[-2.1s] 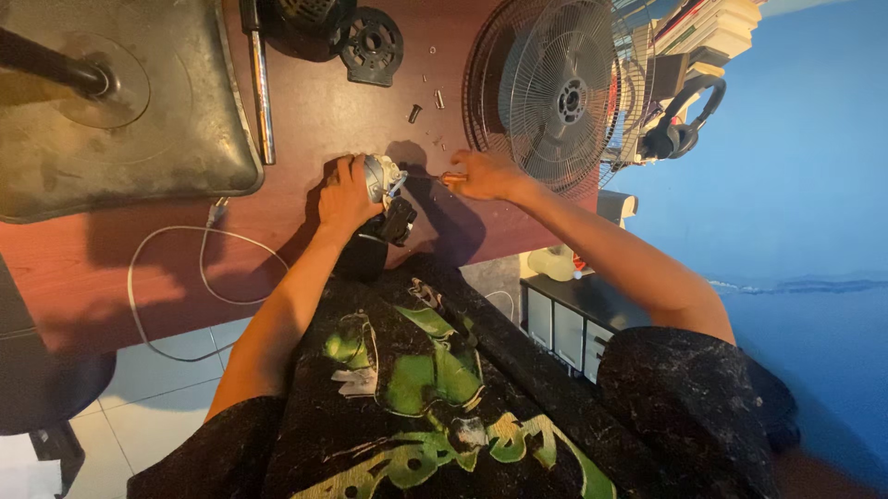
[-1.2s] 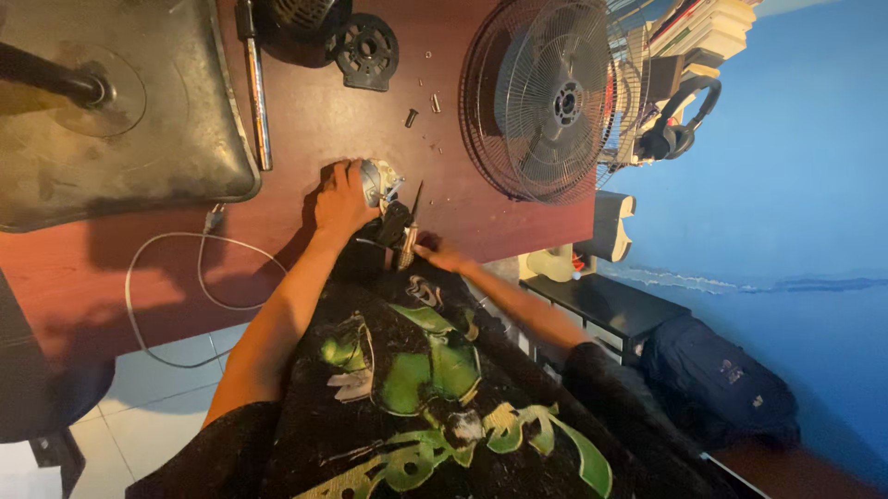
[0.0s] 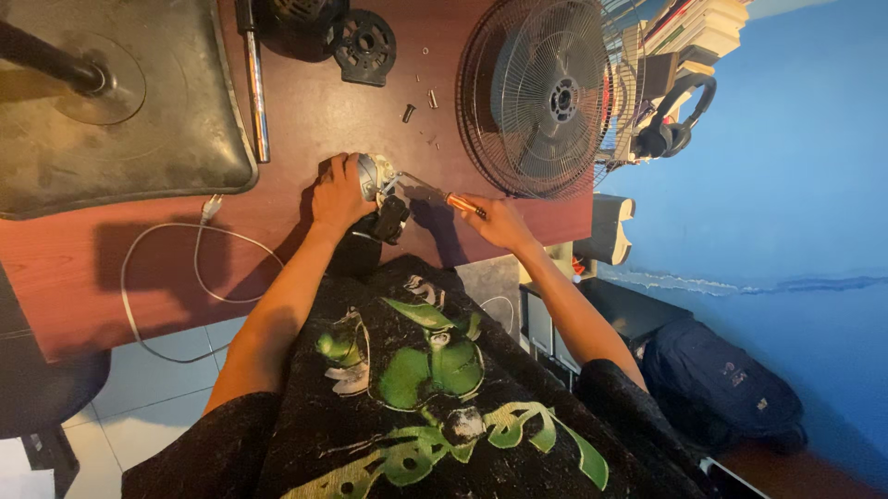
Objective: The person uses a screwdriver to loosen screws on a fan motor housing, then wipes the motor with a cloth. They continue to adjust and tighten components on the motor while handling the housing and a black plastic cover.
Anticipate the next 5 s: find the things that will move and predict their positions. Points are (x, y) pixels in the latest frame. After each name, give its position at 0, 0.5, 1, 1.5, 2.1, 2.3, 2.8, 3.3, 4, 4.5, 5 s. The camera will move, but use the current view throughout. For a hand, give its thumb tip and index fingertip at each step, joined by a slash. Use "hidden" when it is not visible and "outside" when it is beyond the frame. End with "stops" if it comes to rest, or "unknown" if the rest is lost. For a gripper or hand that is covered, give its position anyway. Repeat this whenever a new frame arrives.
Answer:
orange-handled screwdriver: (447, 197) (464, 198) (456, 200) (456, 197) (476, 194) (472, 202) stops
silver fan motor with white gearbox: (373, 179) (372, 178) (373, 178) (373, 180) (373, 179) (372, 180) (371, 179) (366, 174) (370, 174) (363, 171) (357, 169)
left hand: (375, 201)/(353, 153) (376, 203)/(353, 153) (373, 203)/(354, 154) (375, 204)/(355, 156) (377, 201)/(354, 153) (376, 204)/(353, 155) (373, 203)/(353, 154) (373, 190)/(343, 151) (368, 205)/(351, 150) (370, 200)/(336, 152) (371, 195)/(333, 150)
right hand: (464, 213)/(459, 192) (461, 192)/(466, 210) (456, 185)/(447, 166) (477, 210)/(479, 195) (464, 209)/(470, 196) (437, 197)/(446, 189) (387, 210)/(384, 201) (381, 205)/(387, 181) (407, 206)/(396, 186) (409, 220)/(407, 191) (403, 217)/(406, 192)

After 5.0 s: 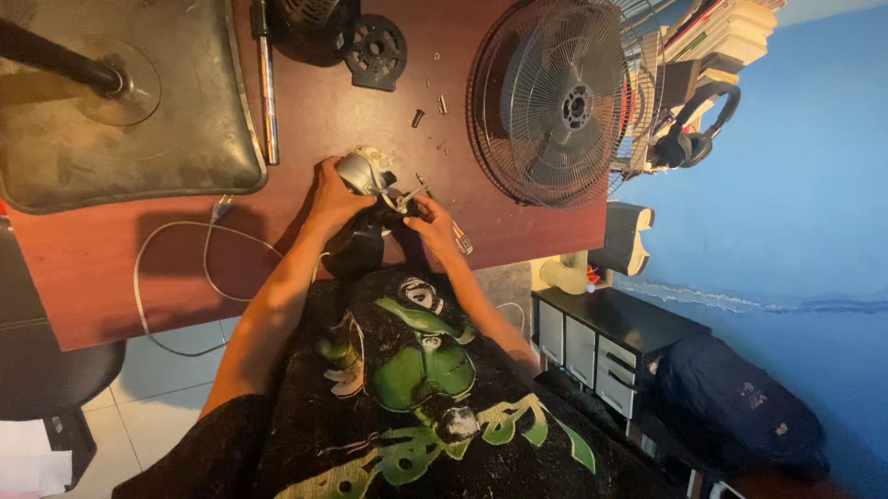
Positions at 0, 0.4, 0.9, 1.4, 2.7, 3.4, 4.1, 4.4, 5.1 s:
silver fan motor with white gearbox: (362, 171) (339, 160) (341, 158) (336, 158) (338, 172) (337, 194) (325, 191) (321, 189) (336, 218)
left hand: (375, 197)/(339, 151) (363, 189)/(308, 149) (363, 184)/(314, 153) (352, 188)/(309, 147) (360, 202)/(309, 169) (360, 217)/(305, 184) (350, 213)/(296, 186) (348, 209)/(288, 188) (304, 208)/(319, 207)
right hand: (407, 219)/(411, 195) (397, 221)/(404, 196) (402, 217)/(393, 202) (391, 218)/(398, 192) (385, 213)/(386, 198) (363, 186)/(367, 183) (372, 229)/(375, 205) (369, 218)/(374, 208) (373, 256)/(367, 226)

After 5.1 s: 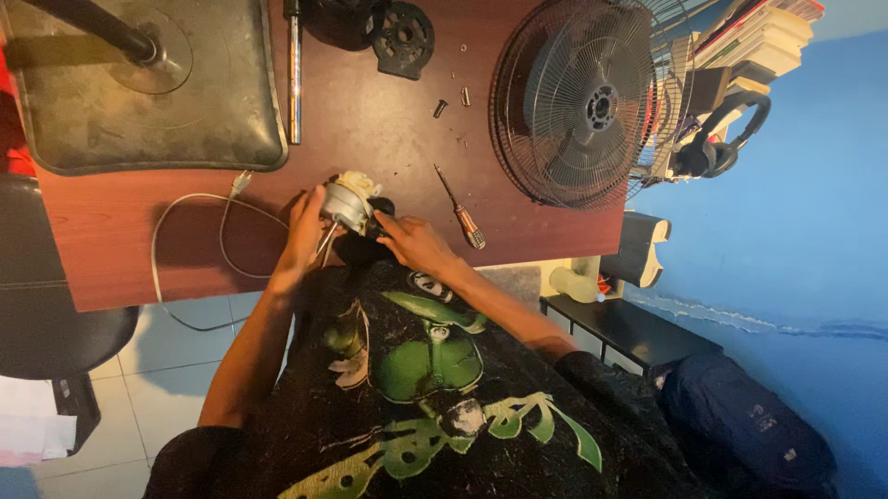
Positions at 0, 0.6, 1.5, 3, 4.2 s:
silver fan motor with white gearbox: (350, 202) (330, 207) stops
left hand: (319, 190)/(334, 190) (312, 202)/(322, 185) (316, 208)/(321, 187) (311, 205)/(319, 193) (319, 197)/(315, 192)
right hand: (383, 242)/(380, 211) (374, 245)/(372, 214) (385, 220)/(378, 212) (377, 257)/(366, 218) (358, 231)/(367, 207)

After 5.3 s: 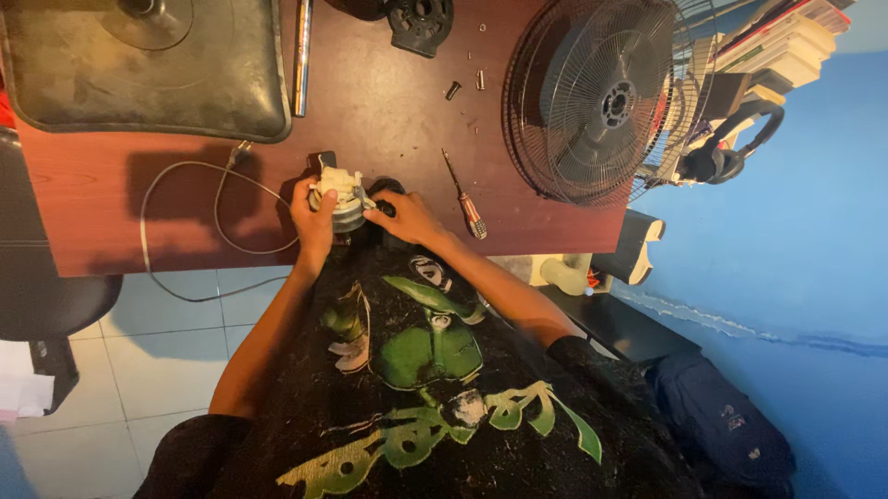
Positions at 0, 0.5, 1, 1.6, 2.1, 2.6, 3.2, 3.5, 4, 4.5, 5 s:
silver fan motor with white gearbox: (341, 198) (340, 199) (342, 200) (342, 208) (340, 229) (350, 238) (349, 241) (350, 240) (344, 225) stops
left hand: (331, 192)/(322, 181) (319, 190)/(322, 185) (332, 191)/(324, 183) (324, 197)/(327, 191) (339, 199)/(338, 194) (350, 222)/(343, 208) (358, 217)/(350, 209) (361, 219)/(348, 209) (332, 192)/(335, 199) (328, 199)/(330, 188) (326, 196)/(328, 193)
right hand: (367, 214)/(375, 199) (360, 226)/(368, 195) (362, 207)/(381, 205) (361, 210)/(387, 207) (356, 228)/(383, 222) (367, 239)/(392, 231) (369, 238)/(391, 231) (403, 258)/(394, 226) (393, 216)/(390, 194) (394, 221)/(380, 174) (408, 204)/(380, 197)

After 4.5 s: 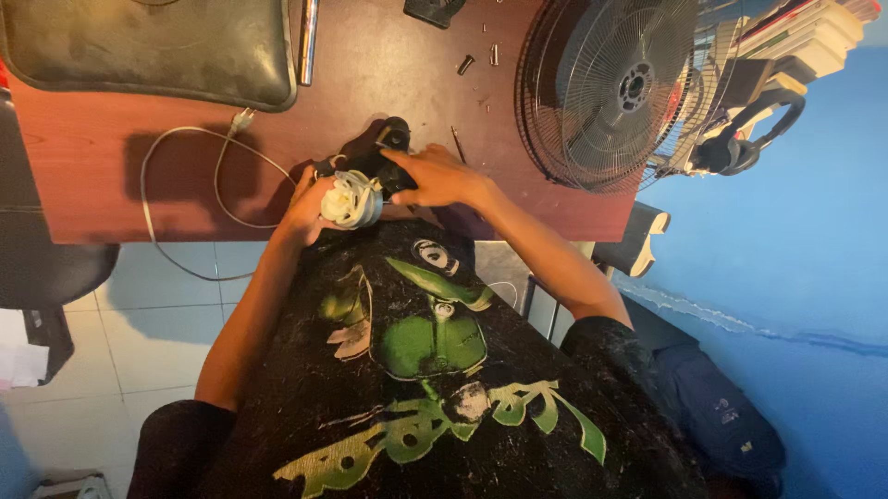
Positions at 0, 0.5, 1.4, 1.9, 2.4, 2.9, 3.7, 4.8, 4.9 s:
silver fan motor with white gearbox: (351, 200) (347, 200) (359, 209) (356, 207) (365, 205) (399, 177) (473, 138) (475, 113) (475, 112)
black plastic housing cover: (377, 150) (377, 150) (349, 150) (381, 158) stops
left hand: (333, 178)/(335, 167) (330, 175)/(333, 172) (339, 197)/(338, 175) (339, 193)/(340, 175) (344, 174)/(379, 186) (360, 161)/(403, 163) (423, 137)/(425, 79) (428, 158)/(437, 115) (427, 155)/(436, 119)
right hand: (401, 204)/(388, 154) (416, 186)/(388, 179) (378, 176)/(368, 156) (430, 172)/(430, 158) (437, 202)/(401, 199) (407, 197)/(427, 158) (466, 171)/(484, 103) (482, 142)/(480, 78) (482, 137)/(479, 78)

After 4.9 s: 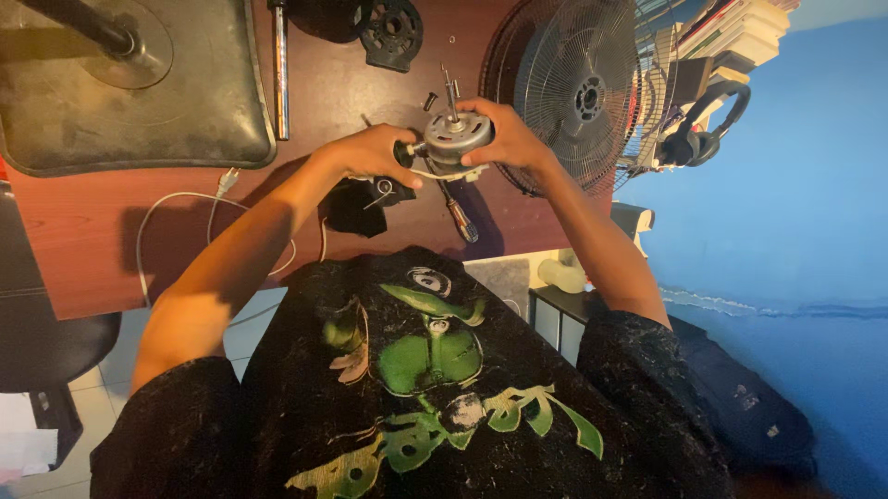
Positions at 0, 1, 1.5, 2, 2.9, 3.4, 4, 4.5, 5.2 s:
silver fan motor with white gearbox: (455, 141) (444, 144) (424, 161) (416, 186) (400, 198) (387, 203) (394, 226) (401, 246) (392, 220)
left hand: (416, 187)/(420, 152) (428, 182)/(418, 153) (396, 137)/(417, 174) (403, 142)/(385, 152) (401, 209)/(348, 150) (375, 178)/(367, 163) (385, 215)/(329, 167) (399, 231)/(349, 184) (393, 230)/(386, 213)
right hand: (465, 164)/(455, 110) (443, 125)/(436, 108) (401, 129)/(406, 146) (409, 153)/(396, 187) (406, 161)/(372, 167) (409, 175)/(388, 184) (404, 230)/(400, 196) (414, 242)/(405, 214) (397, 236)/(394, 195)

